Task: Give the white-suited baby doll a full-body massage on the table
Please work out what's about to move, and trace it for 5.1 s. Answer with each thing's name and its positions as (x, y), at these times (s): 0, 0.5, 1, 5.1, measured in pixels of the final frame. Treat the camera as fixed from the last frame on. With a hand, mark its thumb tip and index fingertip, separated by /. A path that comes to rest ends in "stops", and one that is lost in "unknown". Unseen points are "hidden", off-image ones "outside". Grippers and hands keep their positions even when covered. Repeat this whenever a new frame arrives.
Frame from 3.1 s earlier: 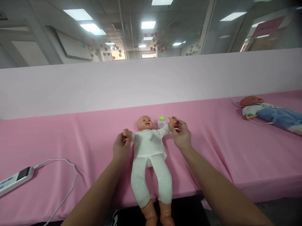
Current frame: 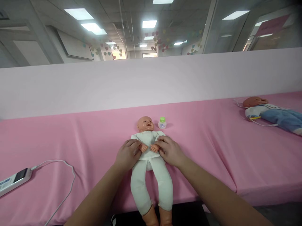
left hand: (140, 149)/(142, 145) (131, 144)/(130, 139) (113, 144)/(109, 139) unknown
right hand: (161, 148)/(155, 144) (164, 143)/(162, 136) (178, 133)/(179, 132) (159, 145)/(154, 140)

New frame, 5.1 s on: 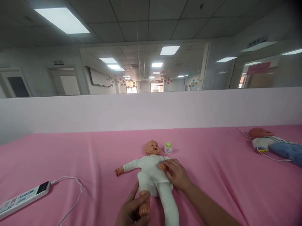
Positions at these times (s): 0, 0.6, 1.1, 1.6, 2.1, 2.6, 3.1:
right hand: (167, 170)/(162, 164) (182, 157)/(184, 155) (184, 160)/(186, 157) (169, 166)/(167, 159) (169, 168)/(165, 160) (185, 160)/(190, 157) (174, 163)/(175, 153)

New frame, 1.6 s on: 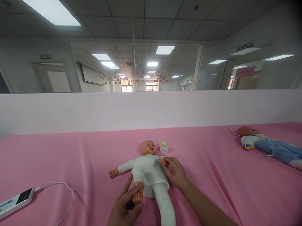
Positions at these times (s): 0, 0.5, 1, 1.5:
left hand: (141, 202)/(141, 185) (143, 194)/(140, 178) unknown
right hand: (166, 166)/(163, 158) (165, 167)/(161, 160) (180, 159)/(185, 155) (170, 162)/(171, 152)

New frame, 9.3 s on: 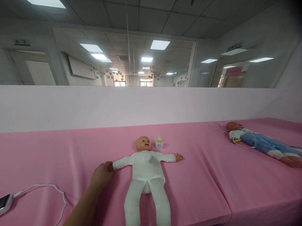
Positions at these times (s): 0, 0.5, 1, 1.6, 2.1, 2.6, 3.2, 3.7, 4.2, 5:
left hand: (113, 171)/(114, 169) (115, 162)/(111, 159) (122, 155)/(121, 157) (141, 163)/(142, 156) unknown

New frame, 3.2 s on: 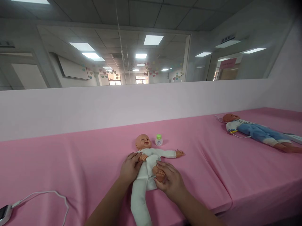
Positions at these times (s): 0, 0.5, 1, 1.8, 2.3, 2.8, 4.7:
left hand: (140, 161)/(142, 153) (119, 154)/(118, 154) (120, 152)/(120, 153) (139, 160)/(139, 153) (121, 154)/(121, 153) (127, 153)/(127, 150) (134, 156)/(132, 151)
right hand: (158, 178)/(156, 166) (175, 212)/(174, 198) (176, 223)/(174, 206) (158, 181)/(156, 166) (179, 215)/(177, 203) (175, 219)/(174, 205) (174, 213)/(172, 196)

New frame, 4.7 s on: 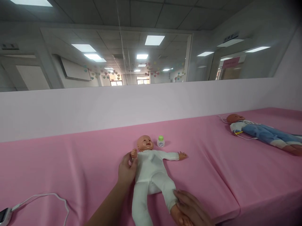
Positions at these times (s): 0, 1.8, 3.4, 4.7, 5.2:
left hand: (135, 158)/(134, 153) (138, 159)/(136, 153) (128, 155)/(128, 153) unknown
right hand: (177, 220)/(175, 202) (175, 221)/(171, 205) outside/(184, 220) outside/(182, 223) unknown

